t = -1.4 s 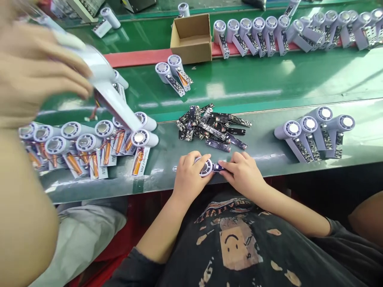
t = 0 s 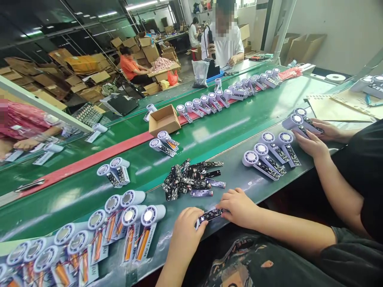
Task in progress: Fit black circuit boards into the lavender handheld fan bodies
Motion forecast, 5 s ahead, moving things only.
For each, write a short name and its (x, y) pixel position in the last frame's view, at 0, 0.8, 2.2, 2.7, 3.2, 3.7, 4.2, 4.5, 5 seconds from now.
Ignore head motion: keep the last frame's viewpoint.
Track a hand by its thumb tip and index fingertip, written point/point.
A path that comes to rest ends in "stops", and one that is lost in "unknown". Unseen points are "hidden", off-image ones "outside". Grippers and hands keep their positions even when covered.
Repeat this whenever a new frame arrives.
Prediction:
lavender handheld fan with fitted circuit board: (202, 218) (243, 175) (241, 167) stops
lavender fan body with orange battery: (131, 227) (131, 227) hidden (146, 231) (168, 239) (168, 239) (176, 234) (174, 235) (173, 236)
lavender fan body with orange battery: (148, 226) (148, 226) hidden (174, 218) (193, 210) (187, 213) stops
black circuit board: hidden hidden hidden hidden (217, 180) (149, 274) (183, 239) (178, 246) (172, 256)
left hand: (202, 219)/(205, 216) (188, 223)/(188, 210) unknown
right hand: (220, 219)/(214, 209) (251, 188)/(255, 187) (207, 204)/(205, 189) (222, 193)/(218, 183) (227, 181)/(224, 184) (200, 240)/(196, 238) (201, 229)/(203, 230) (197, 237)/(199, 235) (182, 237)/(185, 237)

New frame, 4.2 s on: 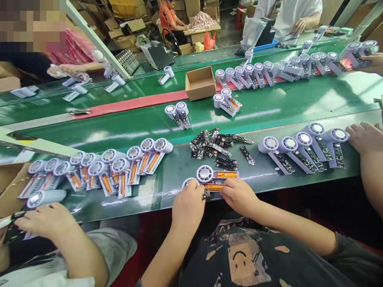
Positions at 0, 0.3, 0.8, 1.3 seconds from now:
black circuit board: (205, 194) (200, 197) (195, 203) (203, 204)
right hand: (221, 192)/(222, 194) (218, 196)/(219, 196) (204, 192)/(205, 193) (207, 188)/(207, 190)

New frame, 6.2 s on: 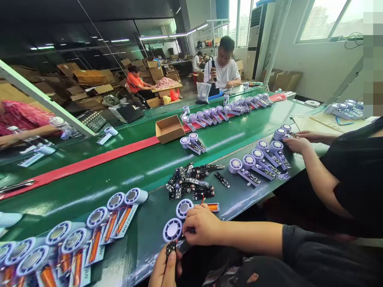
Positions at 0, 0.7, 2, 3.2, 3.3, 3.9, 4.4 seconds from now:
black circuit board: (171, 250) (158, 272) (180, 263) (172, 255) (171, 253) (181, 250) (182, 248)
left hand: (175, 246)/(179, 244) (151, 258)/(160, 264) (185, 265)/(182, 252) (181, 242)/(181, 247) (181, 241)/(181, 248) (181, 249)/(180, 241) (186, 252)/(181, 237)
right hand: (186, 233)/(185, 233) (187, 228)/(187, 232) (186, 229)/(186, 234) (181, 239)/(181, 242) (181, 240)/(182, 242) (185, 236)/(189, 241) (184, 233)/(190, 239)

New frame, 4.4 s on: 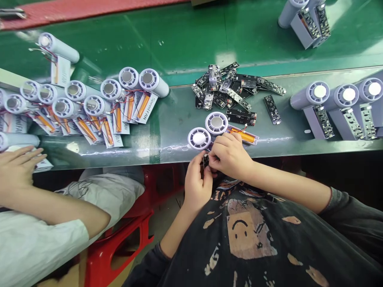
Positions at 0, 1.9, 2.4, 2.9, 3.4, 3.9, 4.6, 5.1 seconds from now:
black circuit board: (205, 162) (206, 165) (207, 165) (207, 164) (207, 166) (206, 168) (204, 171) (204, 167)
left hand: (208, 166)/(204, 152) (212, 162)/(213, 161) (211, 160)/(208, 157) (209, 159)/(205, 157) (213, 161)/(209, 159) unknown

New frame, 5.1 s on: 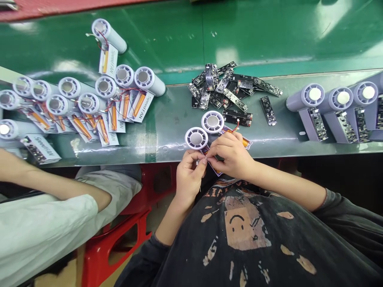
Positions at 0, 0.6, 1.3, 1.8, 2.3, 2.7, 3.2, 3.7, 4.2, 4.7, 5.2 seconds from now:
lavender fan body with orange battery: (203, 147) (203, 147) (202, 144) (204, 147) (203, 146) (202, 145) (202, 144) (203, 143) (204, 144) (207, 146) (231, 147)
black circuit board: (199, 167) (202, 160) (203, 157) (192, 161) (192, 162) (192, 162) (198, 161) (197, 160) (200, 159) (203, 158) (211, 153)
left hand: (206, 159)/(203, 159) (200, 160)/(199, 154) (200, 157)/(200, 150) (193, 160)/(193, 153) unknown
right hand: (208, 154)/(208, 158) (205, 154)/(208, 160) (207, 149)/(205, 149) (217, 147)/(217, 149) (204, 152)/(199, 147) (202, 155)/(196, 154) (200, 154)/(200, 155) (201, 153)/(204, 157) (202, 154)/(208, 159) (204, 150)/(205, 151) (212, 165)/(218, 168)

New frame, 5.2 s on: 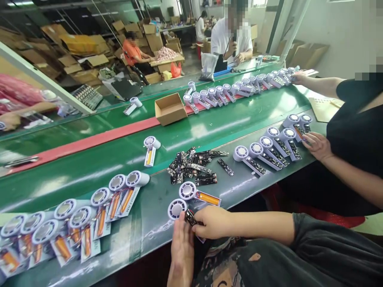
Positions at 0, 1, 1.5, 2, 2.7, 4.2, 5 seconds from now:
lavender fan body with orange battery: (182, 217) (182, 217) (182, 217) (182, 217) (178, 206) stops
black circuit board: (191, 218) (195, 208) (194, 209) (194, 210) (196, 212) (192, 207) (191, 204)
lavender fan body with orange battery: (150, 148) (161, 144) hidden hidden (140, 222) stops
left hand: (184, 242)/(178, 217) (171, 137)/(166, 134) unknown
right hand: (194, 231)/(201, 232) (194, 219)/(194, 215) unknown

